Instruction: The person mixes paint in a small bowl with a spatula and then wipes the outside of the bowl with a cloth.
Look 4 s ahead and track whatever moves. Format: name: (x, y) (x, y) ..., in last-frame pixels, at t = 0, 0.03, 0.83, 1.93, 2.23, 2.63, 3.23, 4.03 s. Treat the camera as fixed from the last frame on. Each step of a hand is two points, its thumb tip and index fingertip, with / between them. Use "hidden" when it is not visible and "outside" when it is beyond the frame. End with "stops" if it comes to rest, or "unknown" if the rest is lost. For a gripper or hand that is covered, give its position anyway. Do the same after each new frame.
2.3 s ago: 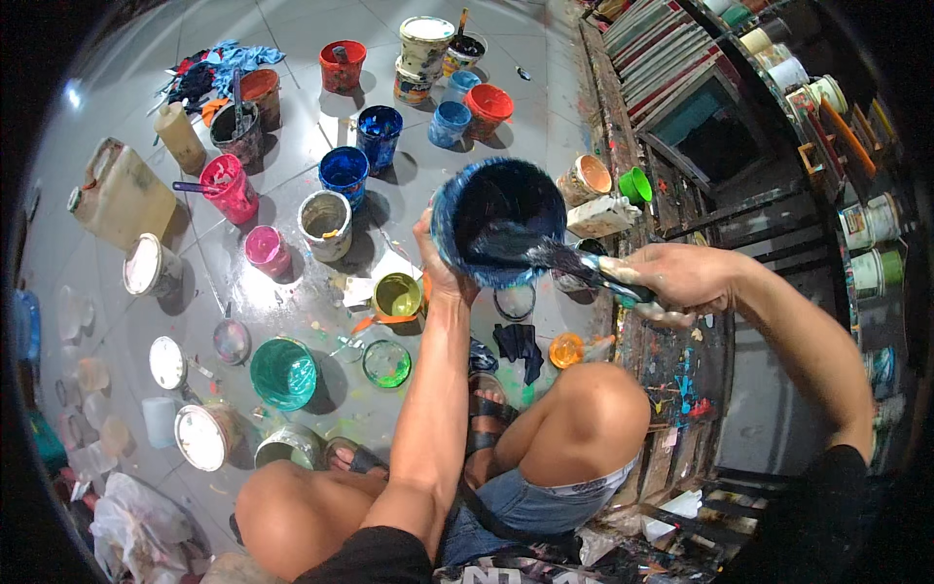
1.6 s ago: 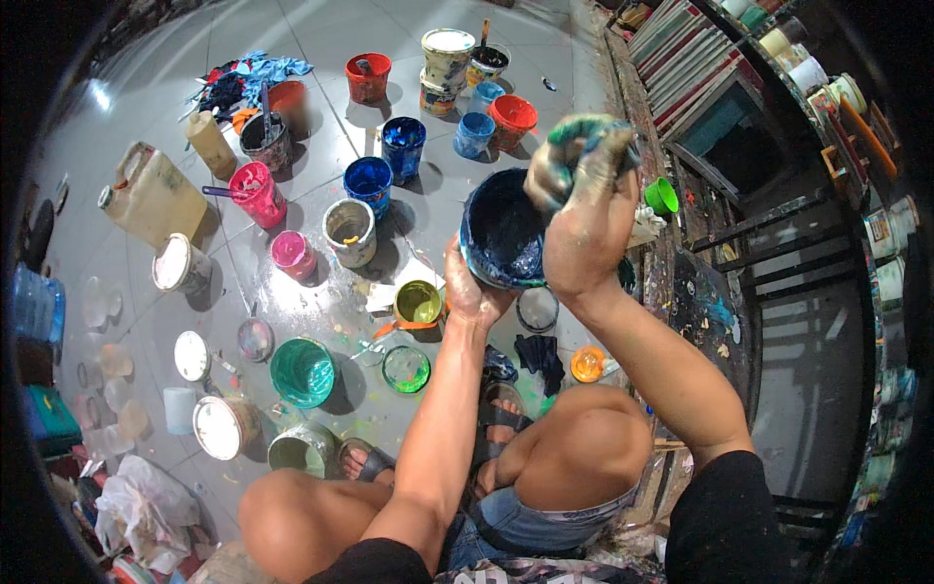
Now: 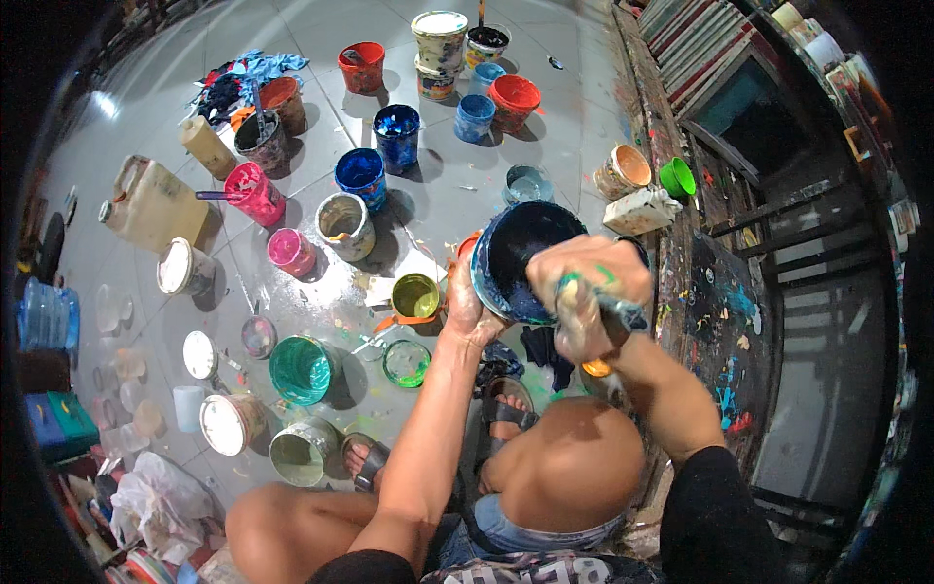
dark blue paint bucket: (525, 258) (526, 255) (516, 266) (532, 272) (520, 271) (535, 276) (515, 269) (524, 272)
long paint-covered spatula: (591, 296) (592, 301) (589, 278) (606, 269) (597, 275) (615, 253) (590, 275) (600, 261)
right hand: (567, 277)/(579, 302) (579, 283)/(583, 310) (614, 243)/(597, 254) (582, 269)/(586, 256) (617, 253)/(610, 288) (606, 251)/(595, 257) (621, 244)/(607, 241) (669, 200)/(649, 256)

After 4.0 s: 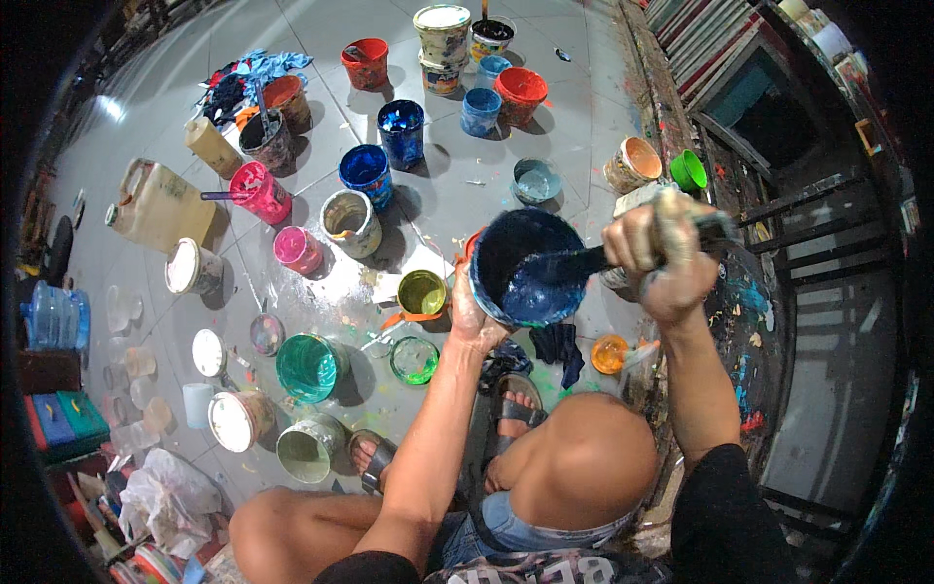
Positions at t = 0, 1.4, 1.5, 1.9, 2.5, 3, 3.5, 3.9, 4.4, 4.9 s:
dark blue paint bucket: (528, 269) (525, 257) (534, 258) (555, 259) (506, 268) (526, 265) (503, 287) (530, 300) (521, 303) (508, 288)
long paint-covered spatula: (601, 258) (608, 265) (614, 254) (608, 211) (580, 286) (579, 300) (571, 299) (595, 287) (608, 292) (608, 290)
left hand: (472, 248)/(519, 232) (471, 240)/(516, 223) (476, 239)/(520, 222) (492, 240)/(540, 235) (463, 235)/(512, 236) (467, 242)/(500, 233) (443, 267)/(489, 253) (471, 280)/(511, 270) (474, 281)/(518, 269) (457, 278)/(499, 260)
right hand: (673, 194)/(653, 253) (742, 237)/(684, 286) (719, 201)/(675, 253) (658, 144)/(637, 157) (559, 317)/(542, 308) (639, 275)/(621, 320) (592, 267)/(585, 296) (598, 282)/(585, 284) (707, 256)/(684, 291) (718, 266)/(706, 289)

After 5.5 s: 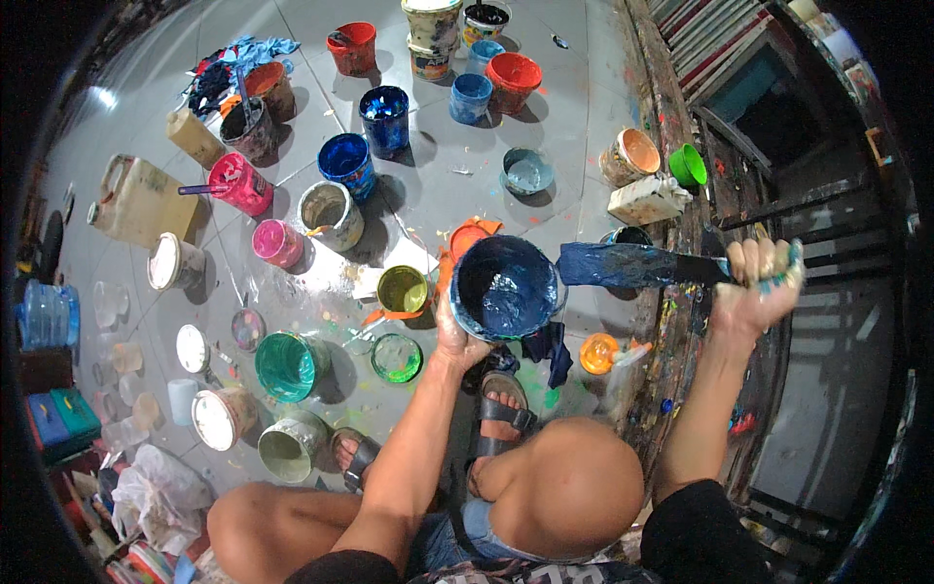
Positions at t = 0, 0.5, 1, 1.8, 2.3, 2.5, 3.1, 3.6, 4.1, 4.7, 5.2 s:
dark blue paint bucket: (504, 289) (516, 246) (500, 235) (498, 269) (504, 294) (514, 296) stops
long paint-covered spatula: (664, 267) (532, 306) (557, 361) (665, 318) (653, 298) (697, 279) (705, 292) (685, 292) (676, 291) (545, 157) (307, 229)
small bowl of gray-blue paint: (527, 172) (527, 172) (527, 172) (527, 172) (527, 172) (527, 172) (527, 172) (530, 173) (539, 142) (63, 395) (166, 566)
left hand: (457, 270)/(503, 255) (465, 239)/(512, 230) (451, 230)/(497, 221) (453, 261)/(503, 255) (460, 290)/(470, 294) (483, 297)/(479, 302) (477, 203)/(461, 191) (525, 204)/(501, 163) (557, 167)/(512, 131) (63, 429)/(78, 331) (164, 575)/(149, 534)
right hand: (799, 247)/(781, 280) (514, 435)/(526, 420) (559, 493)/(560, 481) (761, 326)/(745, 342) (740, 344)/(721, 320) (735, 362)/(722, 345) (686, 361)/(685, 332) (645, 361)/(641, 341) (644, 346)/(635, 334) (528, 256)/(511, 267) (399, 261)/(404, 228)

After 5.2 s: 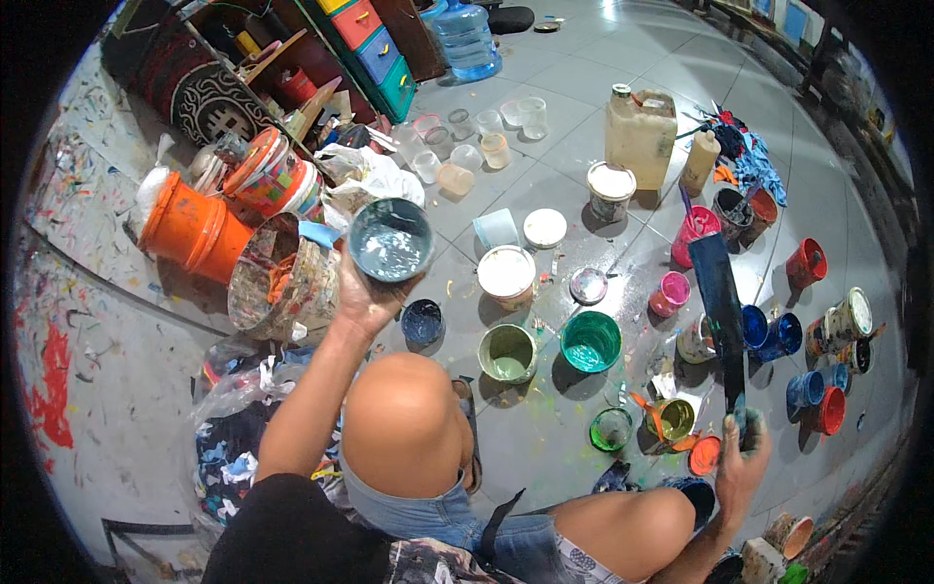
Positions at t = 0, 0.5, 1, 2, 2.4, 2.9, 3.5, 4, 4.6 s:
long paint-covered spatula: (728, 343) (598, 273) (526, 238) (528, 270) (541, 266) (542, 288) (532, 302) stops
small bowl of gray-blue paint: (390, 241) (463, 245) (472, 249) (467, 264) (469, 259) (475, 261) (474, 259) (473, 267) (460, 267)
left hand: (349, 223)/(396, 211) (439, 211)/(483, 222) (463, 215)/(502, 230) (459, 223)/(492, 240) (461, 220)/(493, 235) (465, 221)/(497, 235) (462, 220)/(495, 231) (460, 220)/(498, 240) (442, 230)/(482, 240)
right hand: (731, 421)/(744, 412) (671, 334)/(660, 289) (588, 273)/(570, 250) (594, 293)/(579, 270) (604, 305)/(595, 277) (597, 320)/(598, 298) (582, 335)/(592, 313) (577, 334)/(592, 320) (576, 337)/(580, 337)

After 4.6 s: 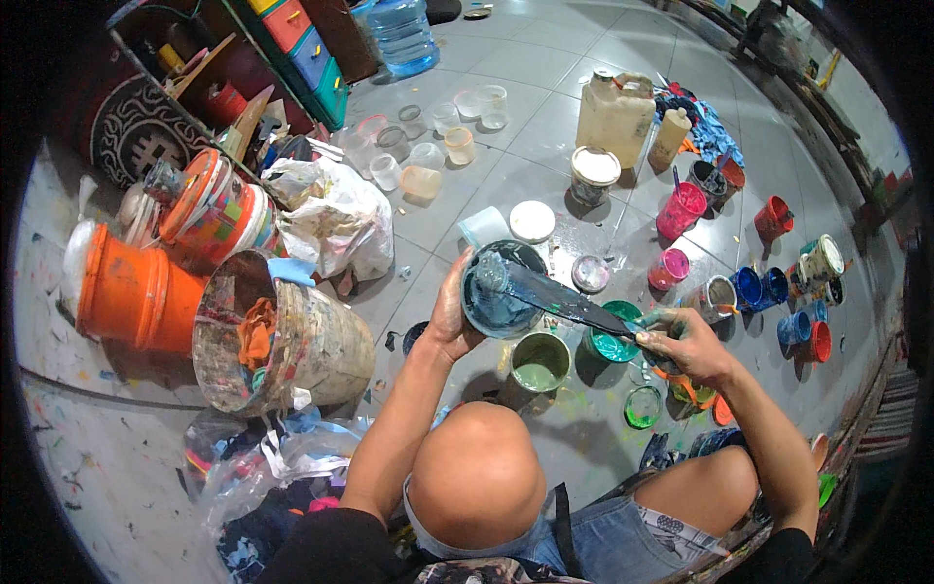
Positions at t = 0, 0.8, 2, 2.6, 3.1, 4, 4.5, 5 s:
long paint-covered spatula: (576, 308) (511, 295) (464, 256) (384, 202) (421, 209) (480, 313) (480, 300) (491, 298)
small bowl of gray-blue paint: (505, 289) (445, 311) (413, 280) stops
small bowl of navy paint: (416, 340) (416, 340) (416, 340) (416, 340) (416, 340) (413, 344) (393, 317) (389, 320)
left hand: (467, 247)/(513, 252) (416, 300)/(447, 290) (387, 268)/(395, 289) (331, 217)/(316, 218) (344, 210)/(320, 204) (448, 352)/(382, 351) (434, 325)/(367, 313) (428, 330)/(366, 315)
right hand: (641, 339)/(636, 336) (582, 314)/(583, 312) (526, 282)/(527, 281) (430, 216)/(435, 224) (475, 230)/(479, 238) (521, 323)/(528, 306) (557, 309)/(521, 295) (581, 298)/(540, 284)

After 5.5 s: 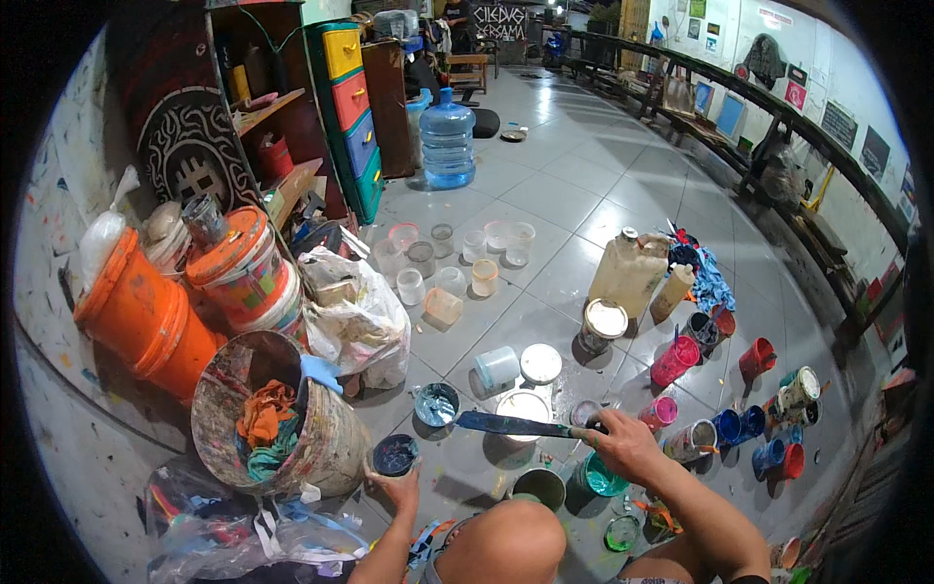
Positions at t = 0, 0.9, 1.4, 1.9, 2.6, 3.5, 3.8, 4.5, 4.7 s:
long paint-covered spatula: (533, 428) (588, 403) (602, 401) (642, 414) (608, 457) (598, 451) (598, 448) (598, 440) (591, 438)
small bowl of gray-blue paint: (436, 404) (434, 403) (457, 390) (505, 384) (526, 395) (517, 397) (516, 396) (508, 402) (508, 407)
left hand: (418, 462)/(364, 458) (460, 414)/(403, 412) (478, 414)/(410, 382) (449, 378)/(490, 359) (477, 396)/(493, 353) (454, 393)/(485, 364) (453, 393)/(484, 365) (444, 398)/(479, 371) (451, 403)/(482, 374)
right hand: (597, 443)/(576, 431) (638, 441)/(635, 426) (654, 443)/(661, 419) (691, 466)/(695, 440) (661, 492)/(658, 480) (651, 484)/(648, 479) (648, 482)/(642, 478) (641, 479)/(647, 454) (636, 478)/(644, 451)

